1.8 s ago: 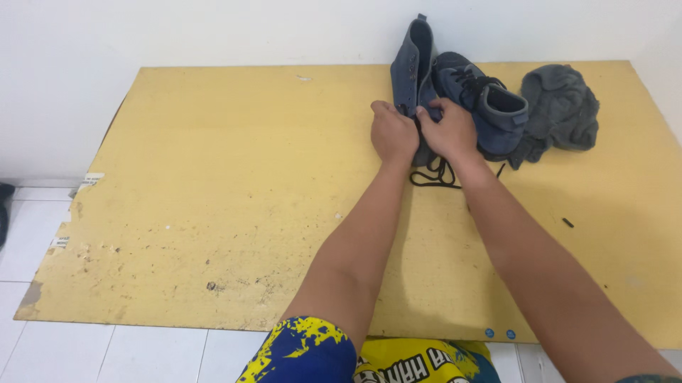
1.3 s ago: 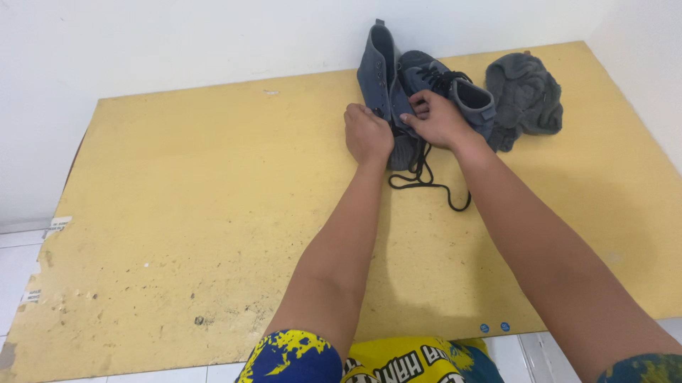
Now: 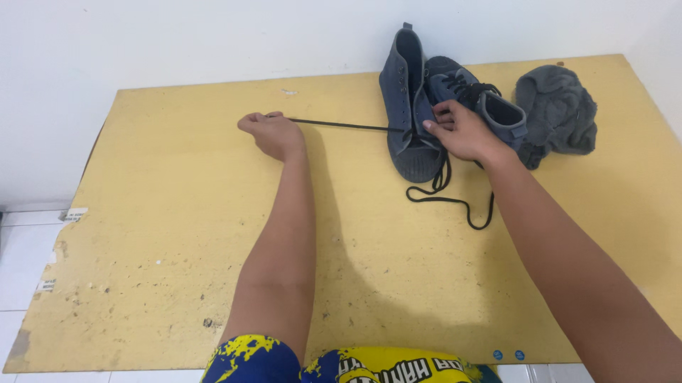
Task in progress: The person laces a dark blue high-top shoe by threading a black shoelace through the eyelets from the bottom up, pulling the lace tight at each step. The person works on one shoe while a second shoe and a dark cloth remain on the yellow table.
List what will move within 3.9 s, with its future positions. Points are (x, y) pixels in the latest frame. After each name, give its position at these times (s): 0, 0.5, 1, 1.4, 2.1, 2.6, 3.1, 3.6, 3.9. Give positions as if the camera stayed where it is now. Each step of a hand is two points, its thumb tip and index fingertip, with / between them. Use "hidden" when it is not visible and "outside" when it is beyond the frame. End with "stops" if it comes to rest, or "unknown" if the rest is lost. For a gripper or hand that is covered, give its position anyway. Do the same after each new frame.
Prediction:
black shoelace: (438, 183) (432, 187) (435, 186) (434, 186) (432, 192) (415, 142) (423, 131) (431, 118) (450, 78)
left hand: (263, 120)/(259, 117) (336, 103)/(321, 91) (402, 118)/(391, 126) (330, 104)/(319, 122) (386, 121)/(379, 122) (391, 133)/(390, 127) (380, 129)/(379, 133) (376, 128)/(374, 132) (375, 130)/(372, 134)
right hand: (426, 124)/(438, 108) (423, 103)/(437, 88) (418, 114)/(430, 94) (418, 117)/(429, 96) (422, 120)/(429, 106) (434, 139)/(442, 135) (456, 113)/(456, 118) (516, 31)/(505, 67) outside

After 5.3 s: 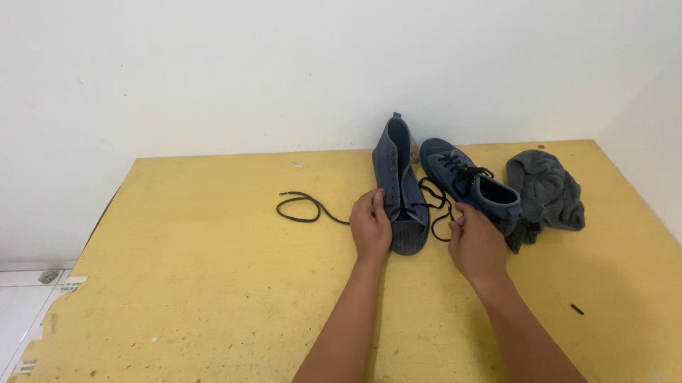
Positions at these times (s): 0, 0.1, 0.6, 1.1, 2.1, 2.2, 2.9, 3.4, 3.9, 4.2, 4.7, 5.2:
black shoelace: (428, 203) (423, 199) (336, 219) (332, 217) (332, 217) (332, 218) (332, 218) (337, 217) (340, 217) (371, 214) (374, 197) (380, 199)
left hand: (381, 189)/(383, 187) (377, 190)/(379, 188) (398, 198)/(383, 192) (388, 197)/(385, 192) (385, 200)/(384, 197) (385, 201)/(385, 198) (386, 203)/(385, 201) (386, 200)/(384, 197) (382, 194)/(380, 195) (335, 182)/(336, 183) (251, 177)/(247, 174) (367, 197)/(364, 195)
right hand: (452, 220)/(456, 204) (460, 207)/(460, 199) (412, 185)/(414, 186) (402, 194)/(402, 191) (400, 205)/(401, 200) (400, 205)/(401, 201) (397, 205)/(397, 201) (400, 200)/(395, 194) (401, 195)/(397, 192) (403, 198)/(401, 197) (426, 182)/(422, 185) (424, 181)/(423, 191)

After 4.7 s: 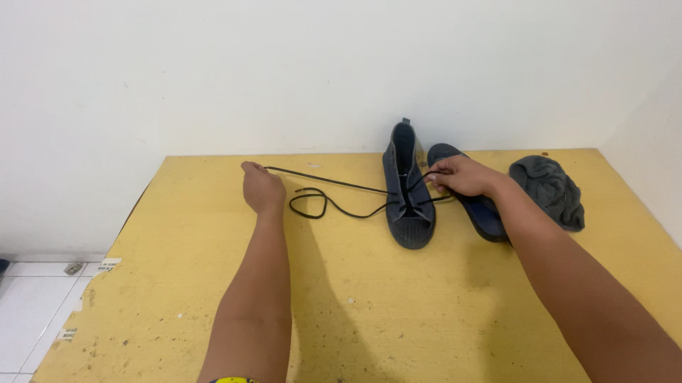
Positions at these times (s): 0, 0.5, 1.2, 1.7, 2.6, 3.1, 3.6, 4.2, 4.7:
black shoelace: (382, 191) (387, 194) (368, 184) (359, 192) (364, 192) (383, 190) (350, 194) (356, 196) (361, 200)
left hand: (269, 172)/(266, 169) (375, 192)/(372, 191) (287, 160)/(293, 161) (311, 175)/(300, 164) (305, 189)/(297, 191) (373, 164)/(373, 159) (398, 192)/(397, 187) (408, 195)/(409, 196) (416, 201)/(411, 201)
right hand: (430, 178)/(427, 181) (428, 177)/(428, 187) (418, 207)/(417, 188) (407, 192)/(409, 174) (419, 182)/(419, 175) (416, 187)/(422, 198) (411, 202)/(422, 201) (426, 196)/(424, 198) (426, 196)/(426, 197)

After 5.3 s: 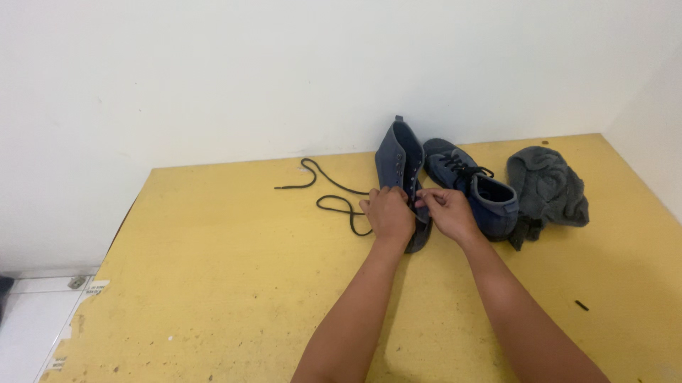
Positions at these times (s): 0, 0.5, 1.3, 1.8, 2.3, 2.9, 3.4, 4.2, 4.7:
black shoelace: (350, 205) (354, 206) (403, 192) (409, 194) (398, 205) (360, 200) (388, 200) (374, 216) (369, 214)
left hand: (402, 202)/(404, 200) (406, 196)/(408, 196) (405, 210)/(374, 183) (404, 211)/(376, 187) (404, 215)/(389, 203) (390, 204)/(386, 204) (373, 197)/(374, 200) (294, 183)/(275, 197) (313, 169)/(310, 171)
right hand: (421, 198)/(417, 196) (419, 199)/(418, 198) (580, 96)/(567, 94) (674, 12)/outside (414, 197)/(414, 193) (419, 193)/(417, 189) (424, 193)/(422, 191) (416, 183)/(420, 180) (405, 193)/(413, 185)

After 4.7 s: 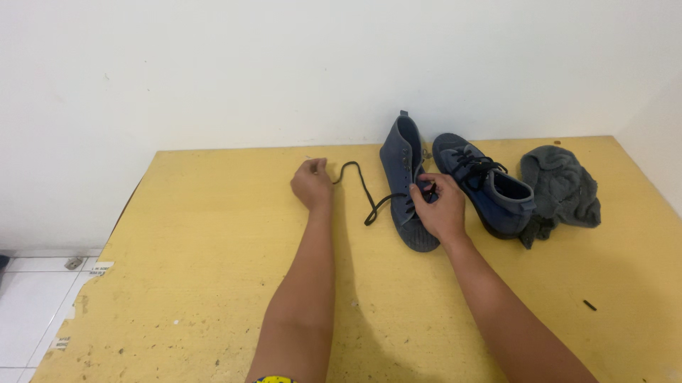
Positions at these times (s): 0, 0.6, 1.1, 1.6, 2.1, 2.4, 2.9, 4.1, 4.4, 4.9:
black shoelace: (376, 206) (406, 211) (368, 192) (368, 196) (429, 178) (436, 169) (439, 173) (433, 185) (436, 182) (404, 207)
left hand: (321, 159)/(319, 162) (403, 176)/(400, 170) (411, 186)/(410, 187) (412, 186)/(413, 187) (414, 197)/(395, 174) (416, 204)/(379, 179) (413, 204)/(381, 183) (416, 196)/(396, 184) (412, 190)/(403, 190) (398, 193)/(393, 189)
right hand: (414, 187)/(422, 179) (415, 187)/(421, 188) (425, 184)/(427, 183) (428, 183)/(426, 184) (445, 169)/(446, 169) (535, 106)/(525, 109) outside (439, 186)/(438, 182) (421, 196)/(424, 194) (410, 197)/(411, 193)

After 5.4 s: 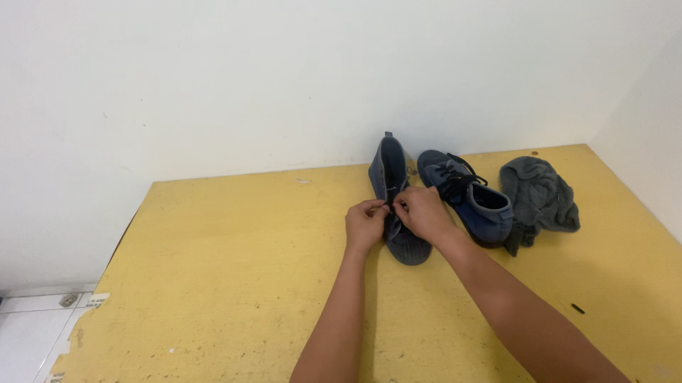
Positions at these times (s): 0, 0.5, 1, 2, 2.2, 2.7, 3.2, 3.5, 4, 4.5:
dark blue high-top shoe: (394, 196) (395, 196) (396, 198) (403, 197) (402, 196) (401, 195) (401, 195) (401, 195) (396, 199) (374, 208)
black shoelace: (393, 218) (394, 217) (396, 218) (392, 200) (401, 202) (402, 199) (402, 200) (394, 203) (376, 212) (373, 220)
left hand: (387, 206)/(383, 203) (385, 205)/(382, 201) (385, 203)/(386, 202) (279, 208)/(268, 199) (372, 201)/(364, 188) (332, 192)/(335, 196) (331, 195)/(329, 200) (295, 202)/(282, 210) (277, 216)/(276, 224) (338, 184)/(340, 182)
right hand: (396, 206)/(397, 205) (395, 205)/(397, 204) (399, 202)/(398, 204) (436, 196)/(423, 177) (429, 198)/(419, 187) (439, 176)/(442, 180) (439, 175)/(441, 180) (430, 173)/(423, 175) (406, 195)/(411, 197) (386, 204)/(390, 206)

